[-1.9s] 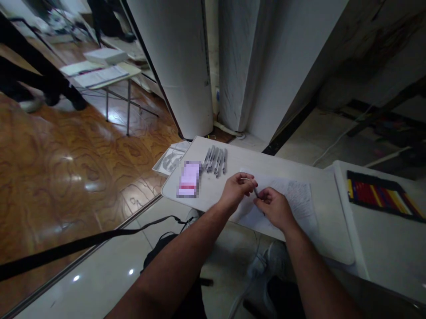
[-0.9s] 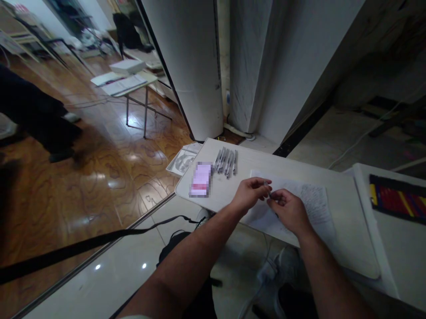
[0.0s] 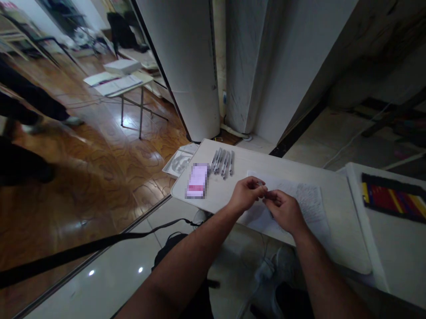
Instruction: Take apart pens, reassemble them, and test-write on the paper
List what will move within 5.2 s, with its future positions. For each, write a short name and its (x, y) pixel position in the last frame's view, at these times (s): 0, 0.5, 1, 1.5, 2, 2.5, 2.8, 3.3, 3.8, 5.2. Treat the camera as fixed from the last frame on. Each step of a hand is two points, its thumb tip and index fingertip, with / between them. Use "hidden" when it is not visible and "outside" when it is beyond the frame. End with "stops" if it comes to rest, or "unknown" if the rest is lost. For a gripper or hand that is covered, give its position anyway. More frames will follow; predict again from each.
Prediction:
clear pen barrel: (261, 191) (261, 188) (259, 188) (256, 184) (251, 179) (253, 179) (253, 178) (254, 177) (256, 181) (236, 181)
black ink refill: hidden hidden hidden (262, 191) (259, 191) (260, 191) (260, 191) (260, 191) (262, 193) (275, 188)
left hand: (268, 189)/(263, 186) (266, 187)/(258, 186) (264, 183)/(257, 184) (262, 180)/(254, 181) (252, 171)/(249, 173) (255, 174)/(252, 174) (255, 174)/(251, 175) (255, 174)/(252, 174) (258, 177)/(255, 177) (241, 182)/(239, 180)
right hand: (263, 200)/(262, 197) (266, 198)/(264, 194) (263, 200)/(263, 197) (264, 198)/(261, 192) (263, 199)/(260, 195) (262, 200)/(259, 189) (262, 200)/(259, 186) (262, 201)/(258, 188) (264, 199)/(257, 194) (271, 191)/(269, 189)

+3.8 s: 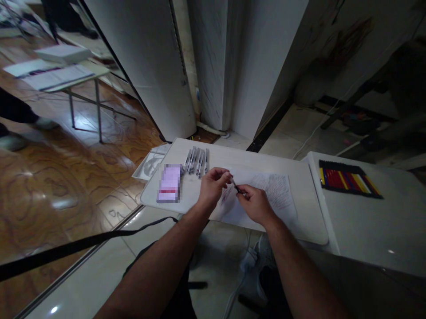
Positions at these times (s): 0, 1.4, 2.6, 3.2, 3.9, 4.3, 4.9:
clear pen barrel: (230, 177) (212, 180) (233, 185) (241, 192) (245, 191) (232, 183) (230, 182)
black ink refill: (237, 189) (248, 183) (250, 181) (250, 185) (265, 178) (267, 179) (259, 183)
left hand: (231, 173)/(228, 174) (218, 180)/(215, 178) (235, 187)/(234, 184) (244, 195)/(243, 193) (245, 196)/(246, 193) (237, 190)/(235, 187) (234, 192)/(231, 187)
right hand: (239, 195)/(232, 190) (244, 186)/(243, 184) (246, 185)/(244, 183) (252, 180)/(252, 176) (272, 172)/(272, 172) (275, 172)/(274, 173) (264, 174)/(263, 177)

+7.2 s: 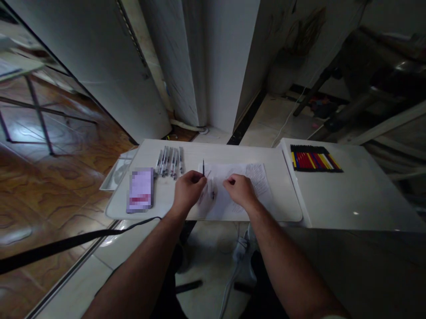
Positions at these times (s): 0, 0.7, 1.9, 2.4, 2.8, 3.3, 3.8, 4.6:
black ink refill: (204, 170) (216, 175) (221, 182) stops
left hand: (205, 178)/(204, 179) (214, 184)/(213, 185) (201, 186)/(202, 186) (203, 190)/(203, 189) (203, 191)/(204, 189) (203, 190)/(204, 189) (202, 191)/(204, 189) (196, 191)/(198, 189)
right hand: (225, 182)/(226, 186) (224, 181)/(224, 183) (230, 185)/(229, 184) (221, 195)/(223, 192) (218, 193)/(219, 189) (217, 192)/(215, 188) (230, 186)/(224, 181) (241, 189)/(238, 183)

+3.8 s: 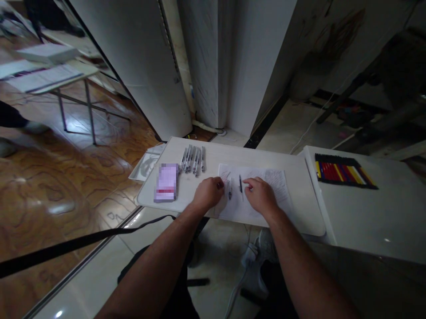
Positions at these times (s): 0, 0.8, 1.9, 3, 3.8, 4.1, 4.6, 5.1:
left hand: (222, 189)/(223, 188) (217, 189)/(218, 187) (216, 187)/(217, 186) (216, 185)/(216, 185) (223, 187)/(222, 184) (225, 188)/(224, 185) (223, 187)/(222, 183) (234, 192)/(229, 189)
right hand: (249, 188)/(244, 182) (259, 193)/(257, 186) (257, 194)/(256, 187) (257, 194)/(255, 186) (242, 193)/(237, 189) stops

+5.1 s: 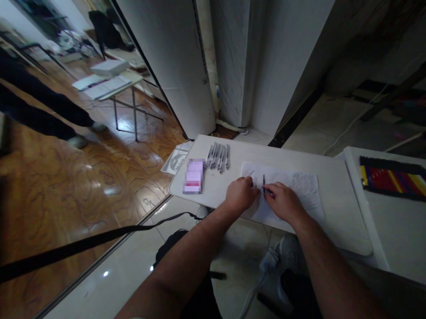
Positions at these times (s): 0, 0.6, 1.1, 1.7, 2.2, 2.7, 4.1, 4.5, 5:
clear pen barrel: (255, 187) hidden hidden (248, 180) stops
black ink refill: (264, 183) (264, 183) (264, 183) (264, 183) (264, 183) (264, 183) (272, 183) (272, 182) (273, 179)
left hand: (257, 190)/(251, 187) (255, 190)/(250, 186) (253, 187)/(251, 188) (247, 179)/(247, 183) (249, 178)/(248, 182) (248, 176)/(246, 176) (248, 177)/(245, 177) (249, 181)/(246, 177) (249, 182)/(248, 177)
right hand: (267, 193)/(261, 187) (266, 192)/(261, 187) (266, 192)/(260, 187) (266, 191)/(260, 185) (265, 192)/(261, 185) (265, 191)/(259, 186) (275, 189)/(274, 183) (274, 188)/(273, 184) (276, 185)/(272, 181)

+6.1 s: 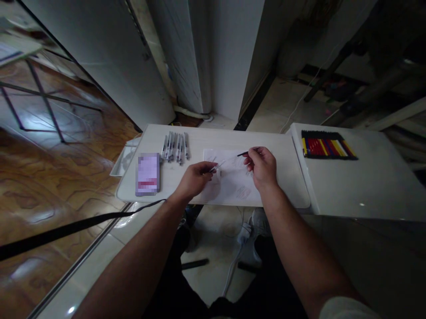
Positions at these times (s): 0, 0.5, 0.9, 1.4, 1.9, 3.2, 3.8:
black ink refill: (242, 154) (233, 159) (230, 161) (231, 164) (228, 166) stops
right hand: (249, 149)/(251, 152) (239, 156)/(240, 154) (237, 158)/(239, 156) (235, 161)/(239, 160) (233, 163)/(238, 162) (233, 161)/(237, 163) (232, 162)/(234, 162)

